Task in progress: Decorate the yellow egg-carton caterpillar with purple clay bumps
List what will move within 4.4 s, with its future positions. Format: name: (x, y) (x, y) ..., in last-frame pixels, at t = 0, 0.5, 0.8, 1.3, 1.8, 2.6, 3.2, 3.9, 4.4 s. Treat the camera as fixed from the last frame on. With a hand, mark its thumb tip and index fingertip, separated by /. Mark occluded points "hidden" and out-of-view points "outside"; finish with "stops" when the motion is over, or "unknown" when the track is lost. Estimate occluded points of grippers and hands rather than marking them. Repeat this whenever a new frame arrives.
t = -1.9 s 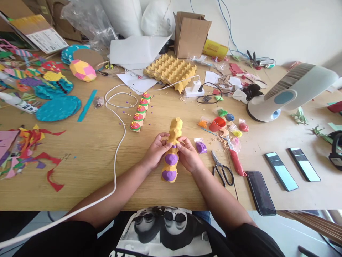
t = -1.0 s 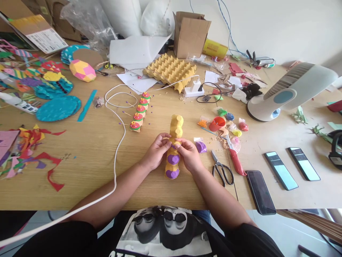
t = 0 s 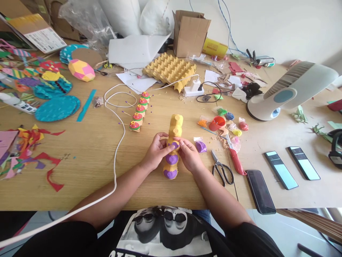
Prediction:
left hand: (175, 146)/(168, 137) (172, 144)/(167, 137) (170, 140)/(168, 136) (173, 144)/(167, 135) (174, 146)/(168, 135) (170, 143)/(168, 133) stops
right hand: (180, 141)/(175, 139) (176, 145)/(175, 141) (178, 143)/(175, 139) (174, 146)/(175, 137) (174, 145)/(173, 137) (176, 146)/(176, 138) (175, 148)/(177, 138) (176, 146)/(176, 138) (180, 144)/(179, 140)

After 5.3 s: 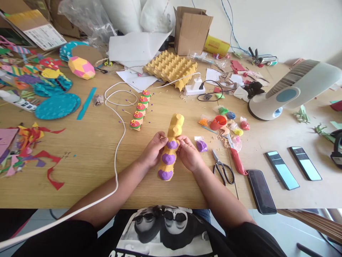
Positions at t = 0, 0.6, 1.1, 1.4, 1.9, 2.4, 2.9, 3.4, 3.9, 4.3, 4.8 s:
left hand: (168, 138)/(164, 137) (171, 141)/(164, 135) (170, 142)/(166, 134) (171, 143)/(166, 134) (174, 146)/(168, 135) (173, 143)/(167, 137) (172, 144)/(166, 136) (170, 142)/(167, 135) (171, 142)/(165, 141) (172, 144)/(165, 142) (174, 146)/(165, 137)
right hand: (181, 141)/(180, 140) (181, 140)/(180, 138) (180, 142)/(182, 139) (178, 144)/(181, 138) (176, 146)/(180, 139) (175, 146)/(180, 138) (179, 143)/(179, 138) stops

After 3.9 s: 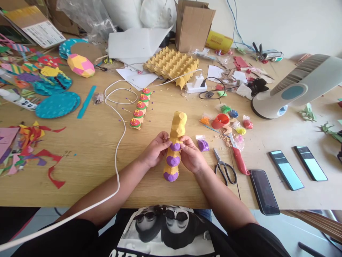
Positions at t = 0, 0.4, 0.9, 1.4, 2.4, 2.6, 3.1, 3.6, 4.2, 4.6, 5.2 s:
left hand: (172, 141)/(166, 140) (173, 143)/(166, 140) (175, 145)/(165, 136) (174, 143)/(167, 136) (168, 136)/(168, 133) (172, 139)/(169, 134) (175, 144)/(168, 137) (174, 143)/(169, 137) stops

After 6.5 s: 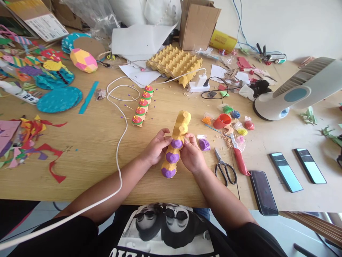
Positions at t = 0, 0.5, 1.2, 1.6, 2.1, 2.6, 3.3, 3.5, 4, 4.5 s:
left hand: (173, 138)/(169, 133) (174, 139)/(168, 134) (175, 140)/(168, 131) (175, 141)/(168, 132) (175, 141)/(169, 132) (175, 140)/(171, 133) (174, 139)/(171, 131) (175, 140)/(171, 132) (176, 143)/(172, 132) (177, 145)/(172, 133)

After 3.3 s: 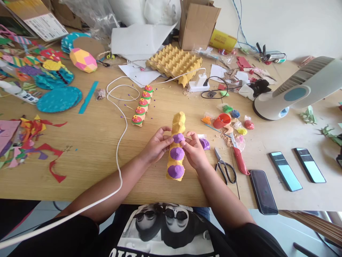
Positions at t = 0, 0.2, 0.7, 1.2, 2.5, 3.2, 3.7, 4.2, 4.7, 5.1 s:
left hand: (174, 138)/(171, 131) (175, 139)/(171, 131) (176, 142)/(171, 131) (177, 145)/(171, 132) (176, 141)/(168, 130) (175, 140)/(172, 129) (176, 140)/(172, 130) (178, 144)/(169, 130) (175, 140)/(170, 129) (176, 141)/(168, 132)

